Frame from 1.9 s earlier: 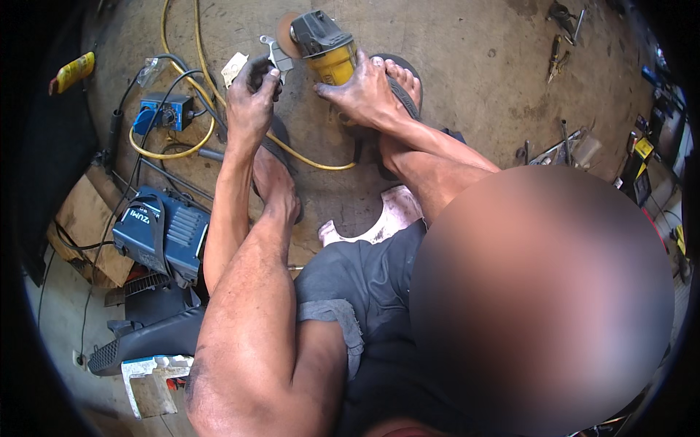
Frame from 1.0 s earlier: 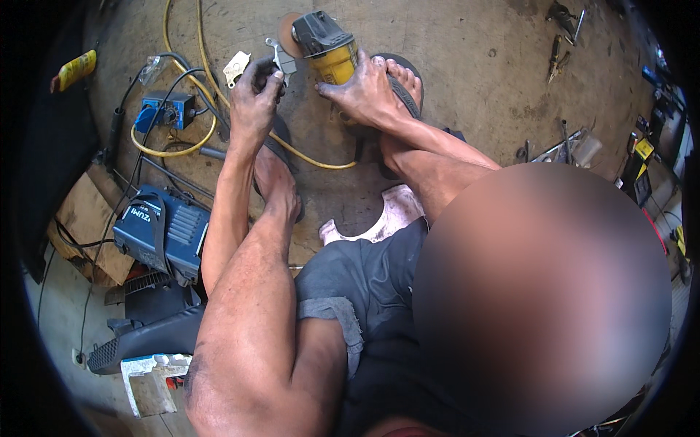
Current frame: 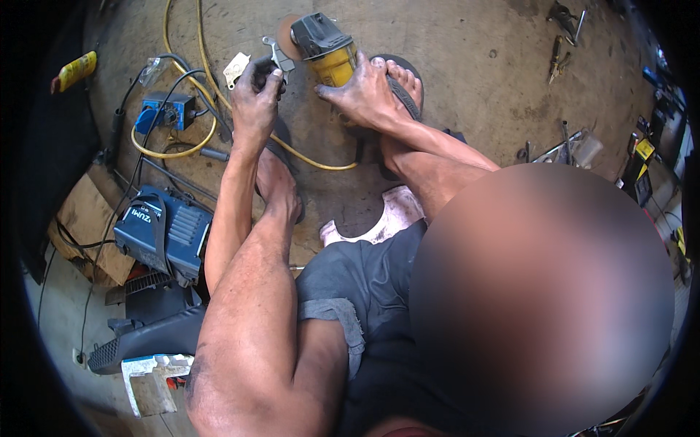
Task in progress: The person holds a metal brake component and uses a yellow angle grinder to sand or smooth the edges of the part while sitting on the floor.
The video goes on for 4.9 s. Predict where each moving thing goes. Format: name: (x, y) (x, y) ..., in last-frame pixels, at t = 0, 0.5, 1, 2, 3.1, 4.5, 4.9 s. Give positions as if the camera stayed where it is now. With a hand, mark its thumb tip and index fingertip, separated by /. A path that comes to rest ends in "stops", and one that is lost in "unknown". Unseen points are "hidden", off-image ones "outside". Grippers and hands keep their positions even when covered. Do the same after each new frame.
metal brake pad with hooked arm: (281, 58) (255, 57) (265, 52) (273, 50) (270, 53) (250, 59) (247, 37)
left hand: (280, 72)/(277, 62) (257, 71)/(254, 62) (268, 67)/(265, 60) (277, 67)/(271, 61) (277, 68)/(274, 62) (254, 77)/(250, 64) (253, 51)/(246, 45)

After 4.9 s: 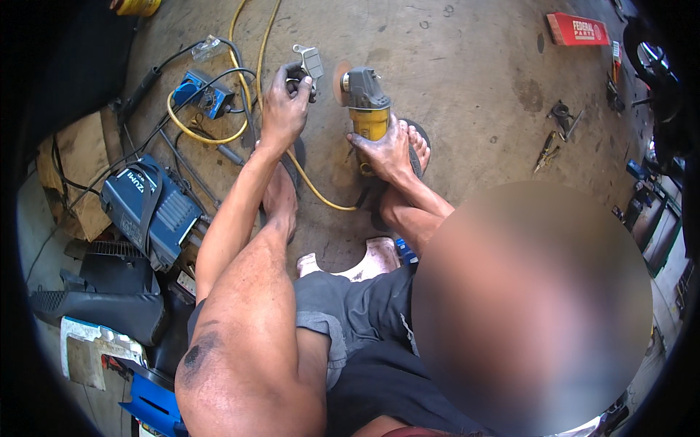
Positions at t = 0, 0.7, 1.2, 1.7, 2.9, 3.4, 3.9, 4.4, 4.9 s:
yellow angle grinder: (370, 120) (369, 120) (370, 121) (372, 120) (374, 118) (395, 118) (401, 119) stops
metal brake pad with hooked arm: (312, 63) (326, 60) (327, 63) (330, 66) (331, 75) (333, 122) (322, 92) stops
left hand: (310, 78)/(305, 68) (323, 77)/(320, 68) (324, 81)/(321, 72) (324, 84)/(321, 75) (322, 92)/(320, 84) (329, 134)/(325, 125) (363, 183)/(358, 158) (374, 189)/(368, 167) (294, 97)/(287, 79)
right hand: (351, 139)/(379, 118) (350, 140)/(382, 119) (352, 137)/(379, 118) (353, 138)/(383, 118) (353, 138)/(383, 116) (376, 126)/(390, 119) (382, 126)/(390, 120) stops

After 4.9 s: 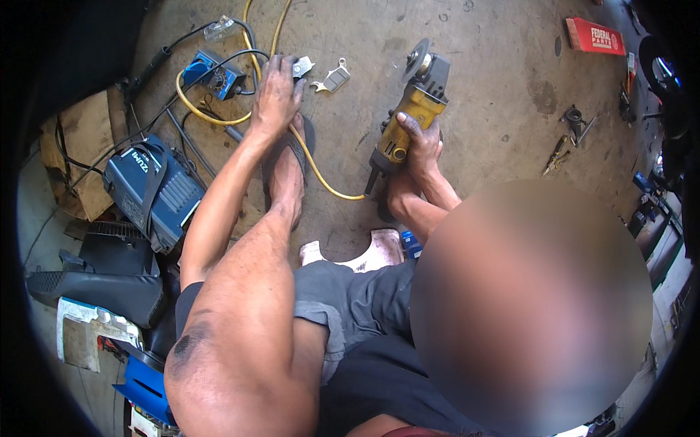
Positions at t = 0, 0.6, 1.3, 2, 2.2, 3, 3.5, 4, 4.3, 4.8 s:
yellow angle grinder: (416, 110) (412, 112) (412, 111) (411, 110) (412, 109) (410, 109) (412, 109) (412, 112) (437, 124) (512, 193)
metal brake pad with hooked arm: (336, 78) (336, 78) (336, 78) (337, 79) (340, 78) (338, 82) (338, 82) (338, 82) (338, 82) (336, 110)
metal brake pad with cream backing: (301, 68) (294, 65) (302, 83) (309, 79) stops
left hand: (305, 83)/(300, 63) (291, 65)/(287, 55) (296, 71)/(292, 65) (334, 89)/(342, 63) (338, 85)/(341, 65) (377, 173)/(376, 147) (381, 178)/(380, 154) (377, 174)/(378, 148) (333, 115)/(316, 90) (325, 111)/(310, 93)
right hand: (400, 115)/(404, 110) (396, 115)/(402, 110) (394, 116)/(404, 111) (394, 114)/(402, 111) (392, 115)/(404, 110) (390, 117)/(402, 112) (396, 113)/(403, 110) (395, 118)/(405, 114) (463, 287)/(461, 239) (476, 334)/(483, 268)

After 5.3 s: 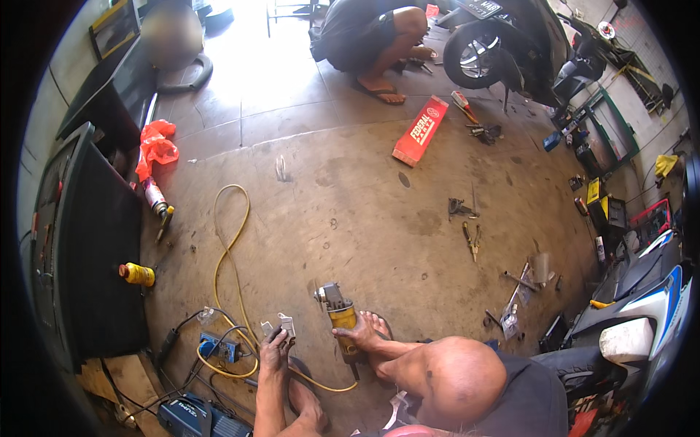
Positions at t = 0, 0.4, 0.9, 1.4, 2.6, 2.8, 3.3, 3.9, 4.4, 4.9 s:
left hand: (284, 332)/(284, 324) (273, 326)/(273, 320) (279, 325)/(279, 318) (283, 316)/(283, 312) (294, 311)/(292, 309) stops
right hand: (354, 342)/(354, 319) (331, 334)/(349, 316) (329, 336)/(347, 318) stops

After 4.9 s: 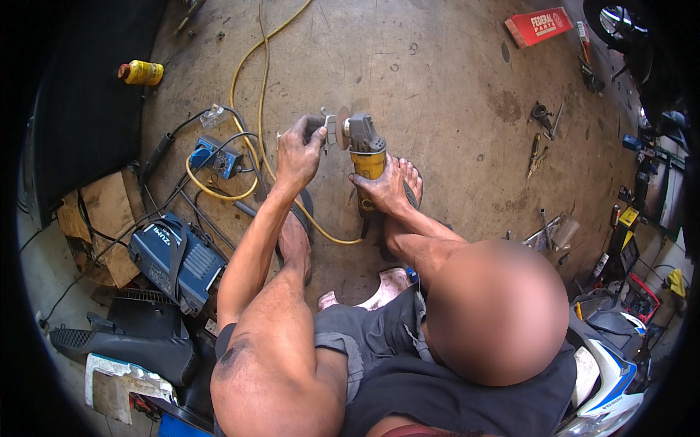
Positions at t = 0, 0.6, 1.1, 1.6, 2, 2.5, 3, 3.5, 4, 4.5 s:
left hand: (324, 129)/(322, 126) (324, 129)/(322, 126) (323, 130)/(321, 127) (324, 131)/(322, 128) (321, 132)/(320, 130) (311, 124)/(309, 119) (315, 122)/(315, 116) (318, 120)/(316, 116) (319, 127)/(318, 122) (315, 122)/(315, 117)

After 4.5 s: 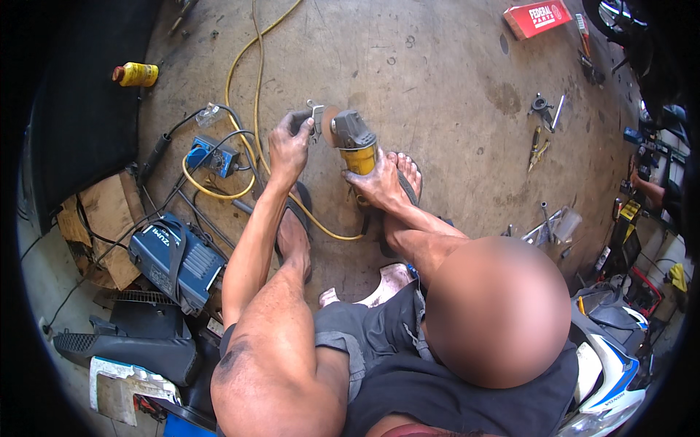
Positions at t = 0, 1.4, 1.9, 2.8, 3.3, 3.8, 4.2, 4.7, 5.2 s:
yellow angle grinder: (359, 157) (358, 157) (363, 157) (374, 152) (372, 153) stops
metal brake pad with hooked arm: (317, 119) (318, 124) (322, 120) (315, 137) stops
left hand: (311, 119)/(311, 113) (313, 120)/(313, 116) (314, 122)/(314, 117) (294, 138)/(291, 128) (285, 145)/(276, 123) (285, 150)/(276, 132) (283, 134)/(283, 122) (274, 141)/(280, 128) (285, 140)/(279, 130)

